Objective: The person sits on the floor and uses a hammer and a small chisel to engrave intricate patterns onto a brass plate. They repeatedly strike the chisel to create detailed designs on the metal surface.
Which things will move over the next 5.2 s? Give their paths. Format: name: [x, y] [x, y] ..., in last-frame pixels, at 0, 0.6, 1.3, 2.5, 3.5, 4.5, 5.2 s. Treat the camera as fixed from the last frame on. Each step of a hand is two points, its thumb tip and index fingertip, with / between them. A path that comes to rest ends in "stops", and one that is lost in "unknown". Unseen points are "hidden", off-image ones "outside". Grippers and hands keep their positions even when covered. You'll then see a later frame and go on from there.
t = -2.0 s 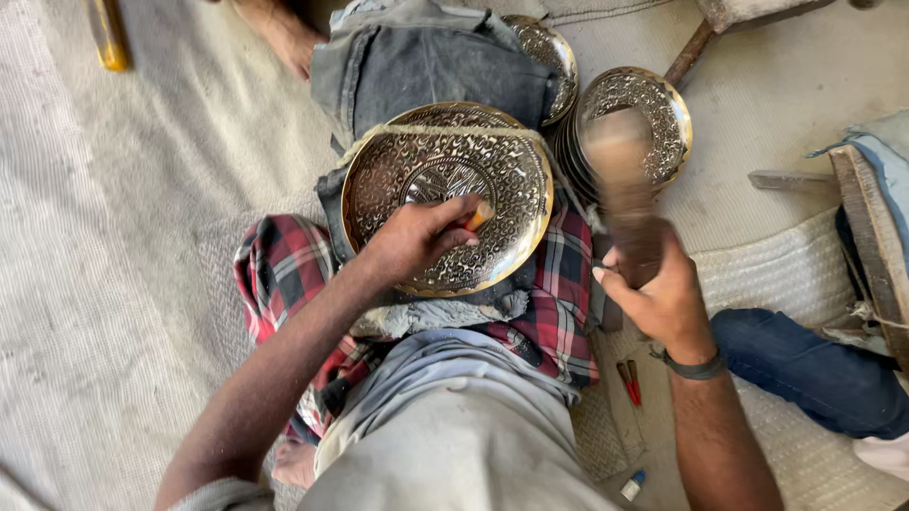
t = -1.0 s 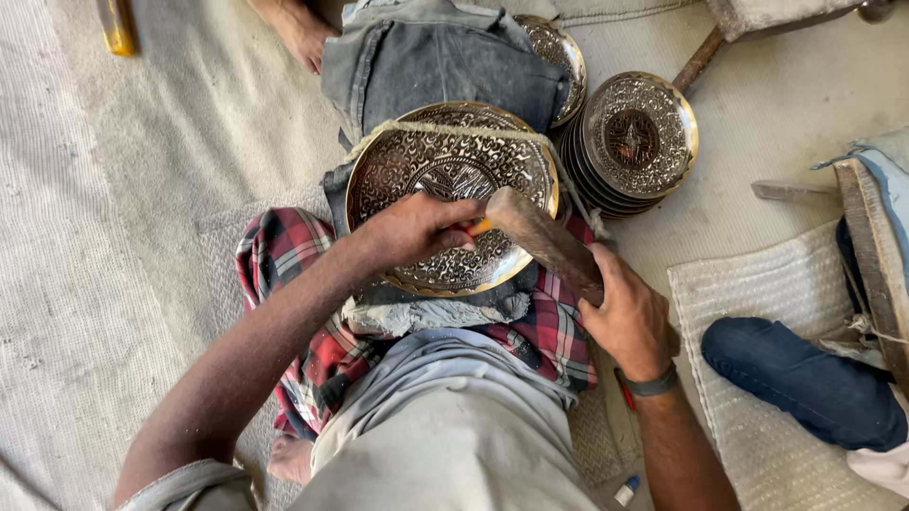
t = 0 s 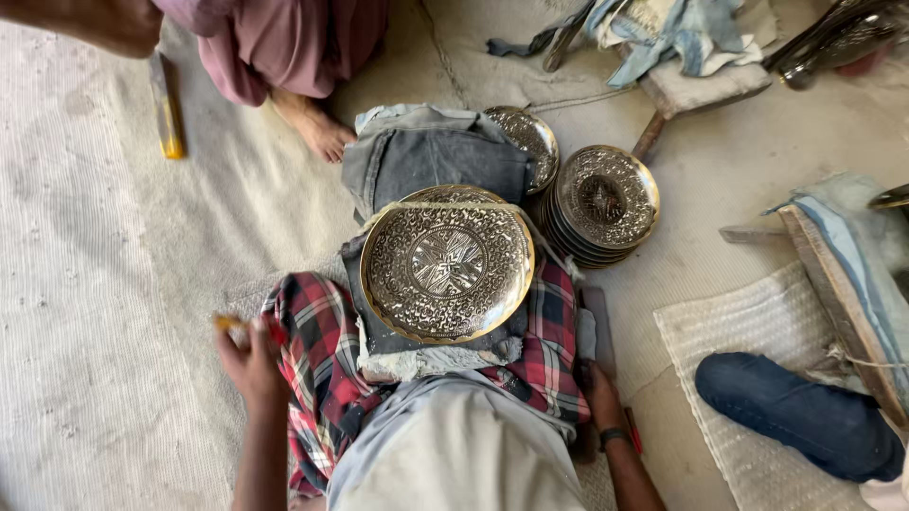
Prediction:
small chisel with orange handle: [241, 325] [279, 343] [281, 331] [274, 333] [272, 331] [269, 335] [276, 325]
engraved brass plate: [447, 263] [447, 263] [447, 263] [485, 325] [525, 161] stops
engraved brass plate: [606, 197] [606, 197] [606, 197] [606, 197] [606, 197] [666, 192] [550, 240]
beige rope: [454, 206] [478, 212] [460, 178] [456, 198] stops
left hand: [257, 322]/[233, 315] [293, 350]/[291, 339] [290, 344]/[283, 335] [284, 342]/[276, 332] [281, 340]/[271, 332] [276, 343]/[270, 335] [284, 337]/[277, 332]
right hand: [577, 363]/[591, 340] [588, 188]/[583, 178] [573, 265]/[570, 264] [549, 292]/[537, 280] [547, 213]/[545, 206] [692, 252]/[718, 219] [604, 259]/[601, 252]

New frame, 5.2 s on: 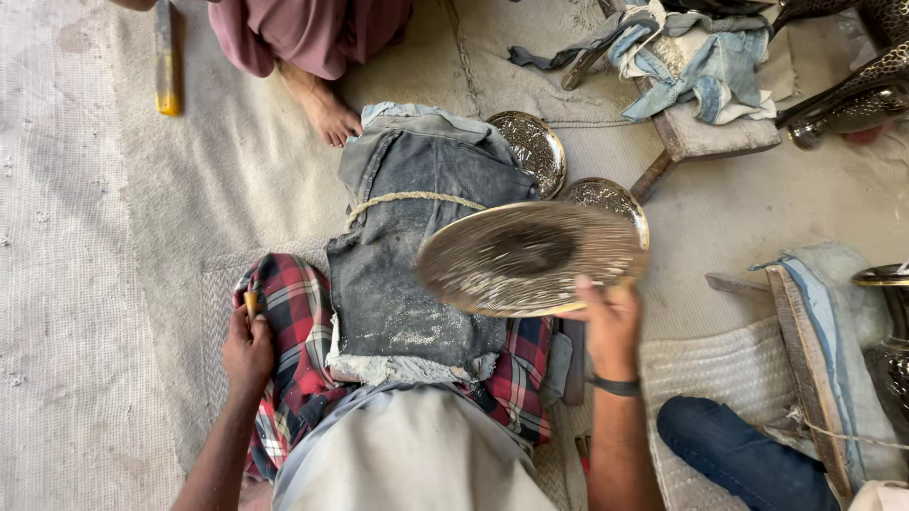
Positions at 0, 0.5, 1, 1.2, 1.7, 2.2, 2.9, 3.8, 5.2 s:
small chisel with orange handle: [251, 304] [306, 273] [303, 260] [307, 256] [333, 235] [342, 235] [330, 250] [326, 305] [271, 269]
engraved brass plate: [531, 257] [425, 276] [425, 276] [425, 276] [423, 276] [432, 267] [434, 267] [445, 280] [419, 283]
small pale wiping rag: [557, 365] [557, 365] [557, 365] [558, 358] [527, 290] [396, 326] [480, 321] [602, 414] [602, 414]
left hand: [259, 317]/[252, 310] [311, 286]/[310, 276] [318, 265]/[313, 263] [323, 263]/[317, 259] [341, 246]/[333, 230] [359, 242]/[344, 240] [345, 252]/[334, 246] [336, 308]/[333, 307] [285, 269]/[280, 268]
right hand: [585, 281]/[583, 271] [543, 274]/[542, 259] [547, 382]/[559, 356] [541, 376]/[552, 343] [536, 313]/[562, 285] [403, 347]/[395, 333] [505, 339]/[506, 311] [546, 413]/[560, 394] [627, 374]/[643, 364]

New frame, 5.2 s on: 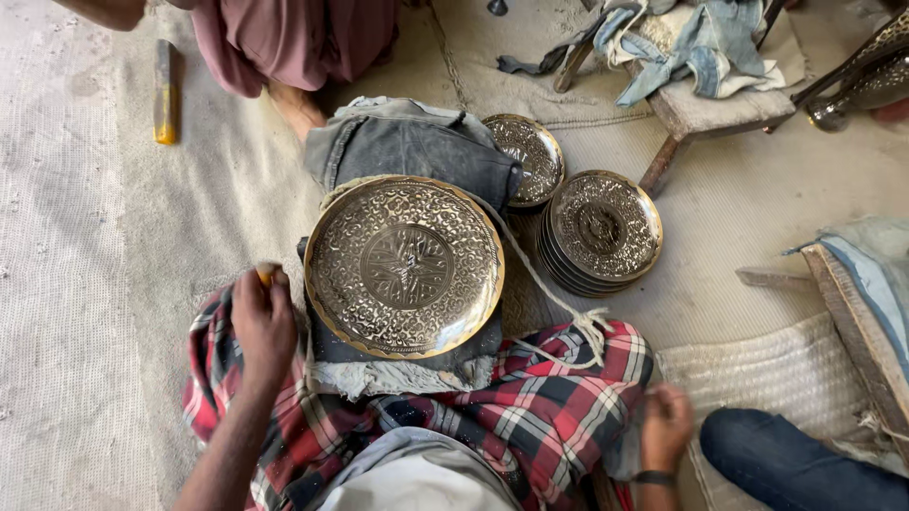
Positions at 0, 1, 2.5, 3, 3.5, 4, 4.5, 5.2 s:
small chisel with orange handle: [266, 275] [208, 285] [248, 317] [292, 284] [221, 327] [379, 269] [280, 224] [418, 238]
engraved brass plate: [405, 267] [405, 267] [405, 267] [434, 274] [421, 280] [432, 292] stops
beige rope: [447, 185] [399, 226] [394, 256] [414, 237] [385, 256] [407, 207] stops
left hand: [280, 275]/[276, 275] [233, 288]/[231, 278] [270, 328]/[277, 302] [298, 294]/[303, 277] [239, 329]/[253, 320] [366, 269]/[364, 219] [318, 240]/[301, 223] [436, 250]/[414, 222]
right hand: [682, 404]/[700, 392] [524, 253]/[516, 229] [520, 285]/[521, 262] [525, 252]/[534, 226] [505, 260]/[522, 226] [511, 290]/[529, 264] [603, 343]/[616, 315] [672, 479]/[680, 481]

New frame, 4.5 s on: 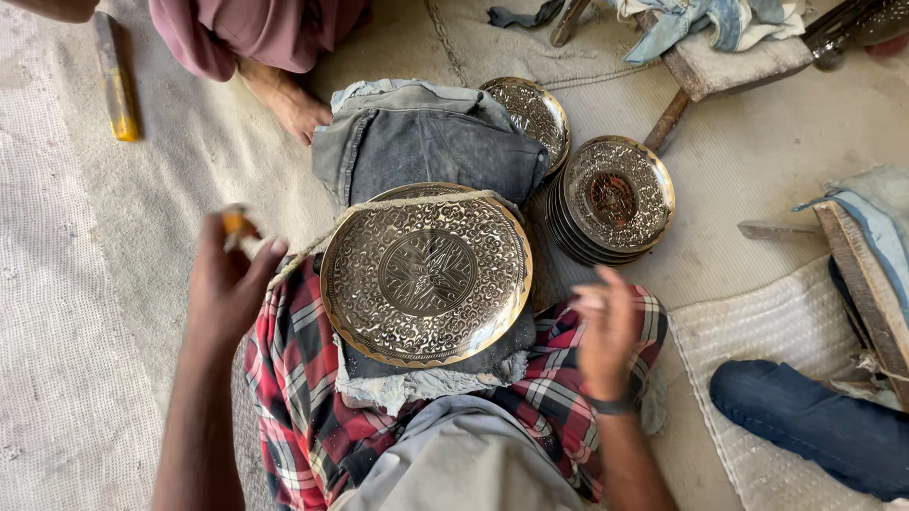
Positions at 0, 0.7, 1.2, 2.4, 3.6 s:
small chisel with orange handle: [237, 227] [399, 225] [410, 219] [416, 207] [424, 222]
flat wooden mallet: hidden [668, 398] [738, 250] [498, 170] [507, 193]
left hand: [285, 240]/[261, 221] [421, 237]/[392, 208] [431, 235]/[405, 200] [433, 230]/[410, 199] [440, 234]/[421, 207]
right hand: [593, 302]/[603, 272] [656, 407]/[663, 408] [675, 306]/[718, 277] [600, 198]/[566, 160] [585, 207]/[560, 156]

